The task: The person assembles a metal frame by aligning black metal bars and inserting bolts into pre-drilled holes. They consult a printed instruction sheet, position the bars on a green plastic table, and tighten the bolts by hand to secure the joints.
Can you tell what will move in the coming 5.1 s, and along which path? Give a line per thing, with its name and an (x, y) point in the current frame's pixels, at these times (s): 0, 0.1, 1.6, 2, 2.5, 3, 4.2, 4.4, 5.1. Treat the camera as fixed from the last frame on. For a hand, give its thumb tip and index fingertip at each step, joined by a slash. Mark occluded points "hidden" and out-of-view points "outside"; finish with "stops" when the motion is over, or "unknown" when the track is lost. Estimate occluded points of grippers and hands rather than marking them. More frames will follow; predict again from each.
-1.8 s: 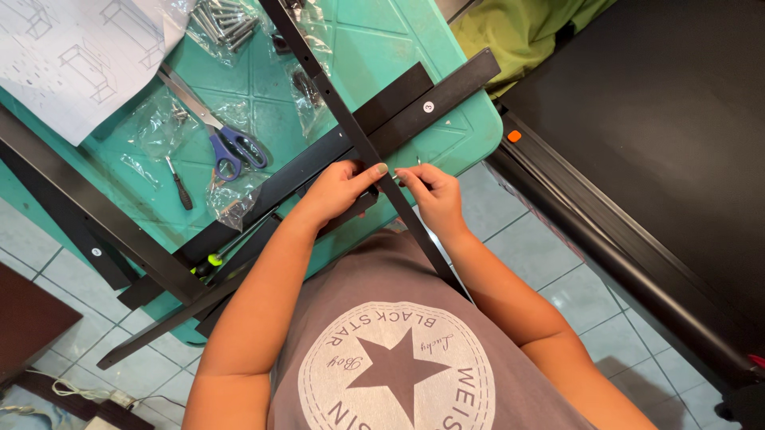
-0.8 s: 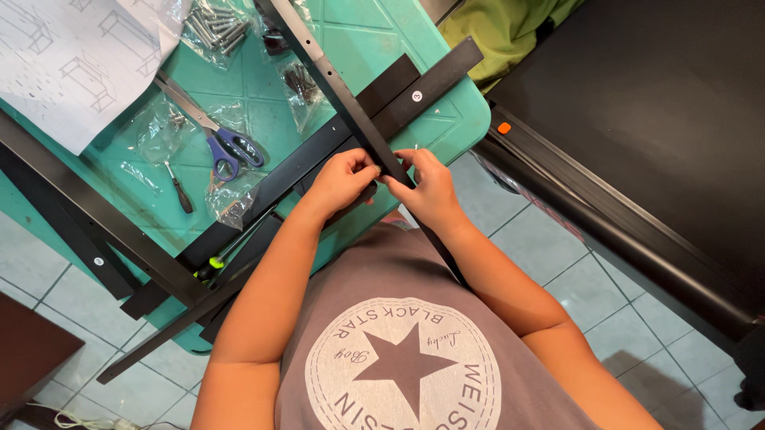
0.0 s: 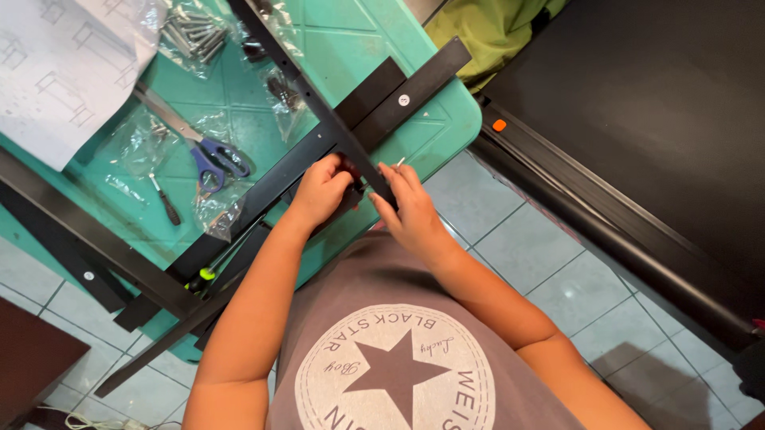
black metal frame with drilled bar: (332, 123) (332, 121) (318, 111) (317, 111) (318, 112) stops
silver Allen key: (399, 162) (399, 162) (398, 159) (398, 160) (406, 153) (420, 162) (384, 166) stops
left hand: (348, 177)/(359, 174) (348, 178)/(359, 174) (364, 170)/(357, 149) (361, 166)/(356, 152) (359, 162)/(358, 155) (360, 162)/(357, 155) (360, 161)/(357, 153) (360, 160)/(357, 153) (362, 167)/(360, 158)
right hand: (373, 196)/(381, 164) (373, 196)/(381, 164) (372, 192)/(378, 161) (373, 193)/(375, 162) (418, 154)/(405, 140) (408, 161)/(404, 151) (385, 164)/(382, 168) (388, 167)/(386, 173) (382, 164)/(391, 171)

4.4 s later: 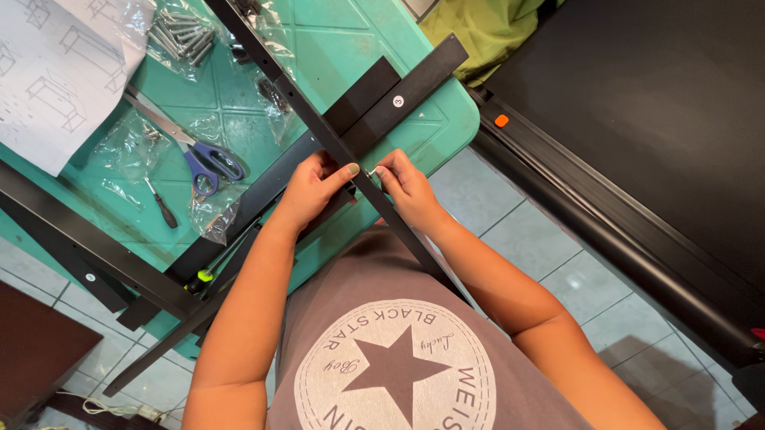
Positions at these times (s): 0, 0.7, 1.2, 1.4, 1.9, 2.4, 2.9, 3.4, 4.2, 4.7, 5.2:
black metal frame with drilled bar: (313, 121) (314, 121) (316, 123) (317, 123) (318, 123) (313, 125) (312, 129) (311, 132) (313, 132) (324, 134) (330, 130)
silver Allen key: (379, 171) (378, 173) (391, 186) (391, 188) (363, 155) (364, 153) (361, 156) (362, 153) (400, 158) (393, 186) (390, 187)
left hand: (353, 167)/(351, 158) (356, 173)/(355, 163) (355, 171)/(355, 164) (354, 171)/(355, 165) (352, 164)/(352, 150) (347, 166)/(347, 143) (344, 168)/(348, 146) (343, 172)/(346, 148) (346, 169)/(345, 148) (358, 196)/(355, 178) (356, 194)/(335, 172)
right hand: (382, 173)/(381, 178) (377, 170)/(386, 176) (387, 167)/(380, 173) (392, 180)/(375, 171) (375, 170)/(366, 162) (384, 182)/(372, 172) (380, 179)/(369, 177) (380, 175)/(370, 174) (391, 159)/(392, 156) (370, 195)/(364, 165) (363, 187)/(364, 163)

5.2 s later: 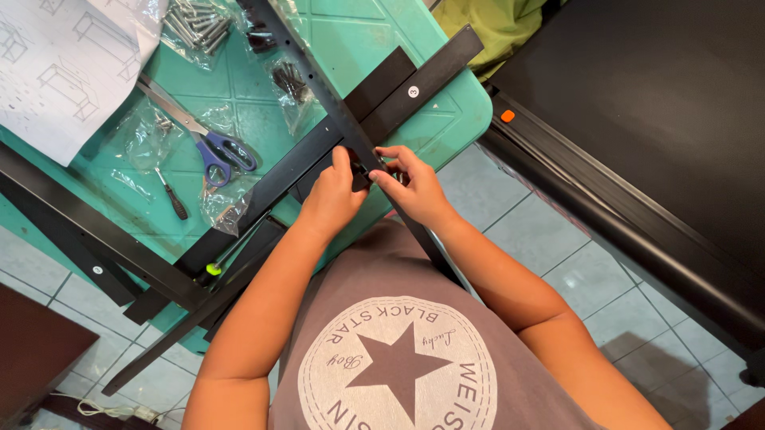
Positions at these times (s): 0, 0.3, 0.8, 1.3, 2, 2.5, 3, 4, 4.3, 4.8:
black metal frame with drilled bar: (343, 119) (342, 120) (337, 126) (340, 123) (337, 120) (328, 120) (326, 122) stops
silver Allen key: (403, 177) (404, 177) hidden hidden (405, 181) (407, 190) (409, 193) (399, 183) (399, 184) (405, 167)
black plastic knob: (361, 178) (362, 179) (361, 182) (359, 181) (357, 184) (356, 195) (356, 192) (353, 186) hidden hidden
left hand: (368, 184)/(347, 162) (367, 182)/(349, 158) (370, 180)/(353, 152) (368, 186)/(361, 151) (368, 192)/(363, 167) (364, 205)/(366, 174) (367, 199)/(361, 163) (362, 190)/(363, 152) (366, 171)/(361, 154) (365, 172)/(361, 157)
right hand: (375, 177)/(376, 153) (378, 178)/(376, 150) (377, 186)/(378, 151) (377, 181)/(372, 149) (378, 182)/(386, 155) (381, 192)/(381, 163) (380, 195)/(381, 166) (374, 192)/(374, 149) (375, 191)/(374, 151) (405, 168)/(396, 164)

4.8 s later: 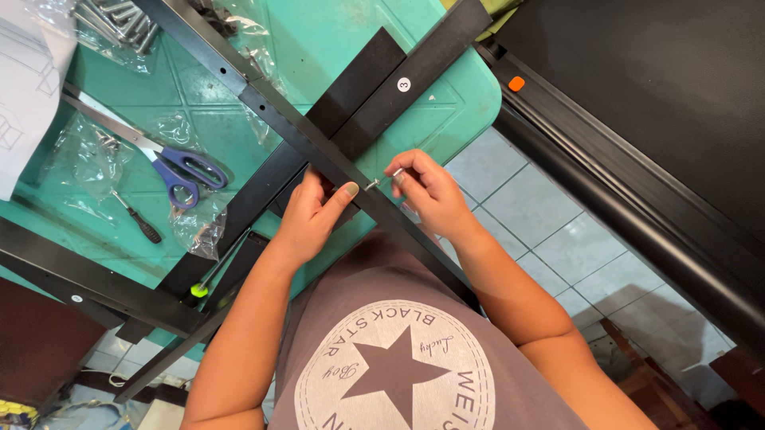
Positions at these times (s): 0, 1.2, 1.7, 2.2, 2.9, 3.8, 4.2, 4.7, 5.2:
black metal frame with drilled bar: (293, 130) (300, 132) (301, 132) (301, 129) (307, 133) stops
silver Allen key: (398, 173) (383, 173) (386, 171) (386, 175) (403, 185) (370, 152) (379, 166) (394, 190) (367, 152)
right hand: (398, 175)/(387, 170) (387, 175)/(388, 174) (389, 169)/(395, 169) (390, 177)/(395, 178) (399, 174)/(391, 170) (390, 172)/(383, 160) (390, 173)/(385, 167) (394, 174)/(390, 174) (380, 167)/(373, 162)

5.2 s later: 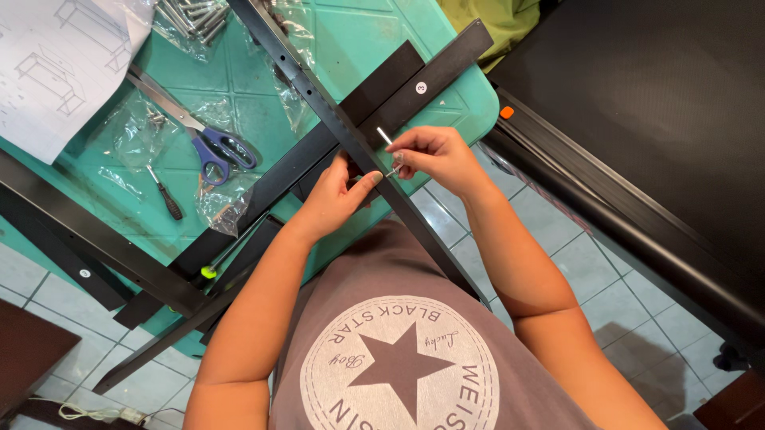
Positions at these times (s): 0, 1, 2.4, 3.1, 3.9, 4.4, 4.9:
silver Allen key: (387, 140) (403, 162) (387, 139) (401, 162) (390, 151) (399, 159) (401, 163)
right hand: (397, 153)/(391, 149) (408, 160)/(407, 156) (397, 152)/(398, 142) (402, 166)/(390, 157) (399, 155)/(397, 155) (400, 149)/(393, 152) (409, 161)/(401, 161)

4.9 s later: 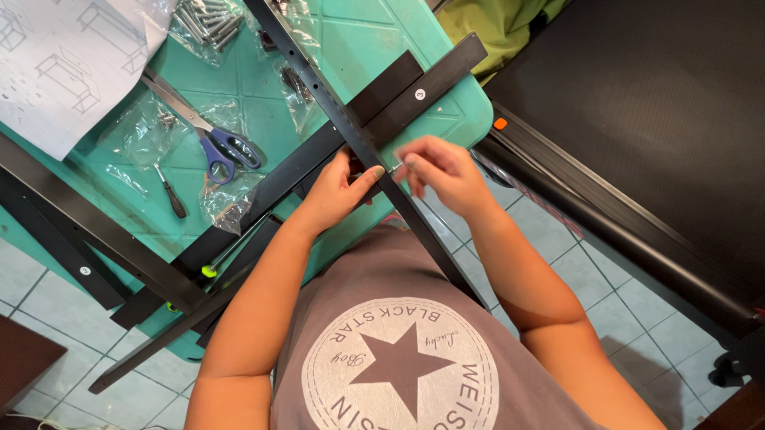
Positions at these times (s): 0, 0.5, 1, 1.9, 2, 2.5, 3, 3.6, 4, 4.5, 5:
black metal frame with drilled bar: (344, 123) (345, 123) (347, 124) (345, 124) (347, 124) (353, 126) (352, 126) (351, 128) (351, 128) (352, 129) (364, 138)
silver Allen key: (403, 162) (402, 159) (391, 144) (396, 151) (393, 144) (403, 147) (392, 139) (400, 170) (420, 182) (404, 169) (409, 170)
silver bolt: (393, 170) (394, 173) (395, 172) (393, 170) (393, 169) (397, 168) (397, 168) (396, 174) (396, 171) (400, 180) (410, 196)
black plastic knob: hidden hidden hidden hidden hidden (362, 166) (362, 168) (363, 175) (361, 173) (367, 180) (377, 194)
left hand: (380, 172)/(375, 151) (381, 175)/(375, 153) (384, 175)/(377, 153) (380, 172)/(375, 154) (380, 169)/(374, 153) (386, 172)/(377, 156) (386, 176)/(379, 156) (386, 185)/(380, 164) (385, 182)/(379, 160) (390, 190)/(381, 168) (399, 204)/(391, 177)
right hand: (411, 160)/(403, 160) (401, 147)/(399, 156) (404, 155)/(397, 165) (404, 149)/(404, 171) (400, 142)/(400, 166) (406, 158)/(401, 166) (406, 161)/(398, 151) (412, 173)/(393, 163) (412, 168)/(413, 165) (409, 174)/(407, 170) (412, 181)/(413, 162)

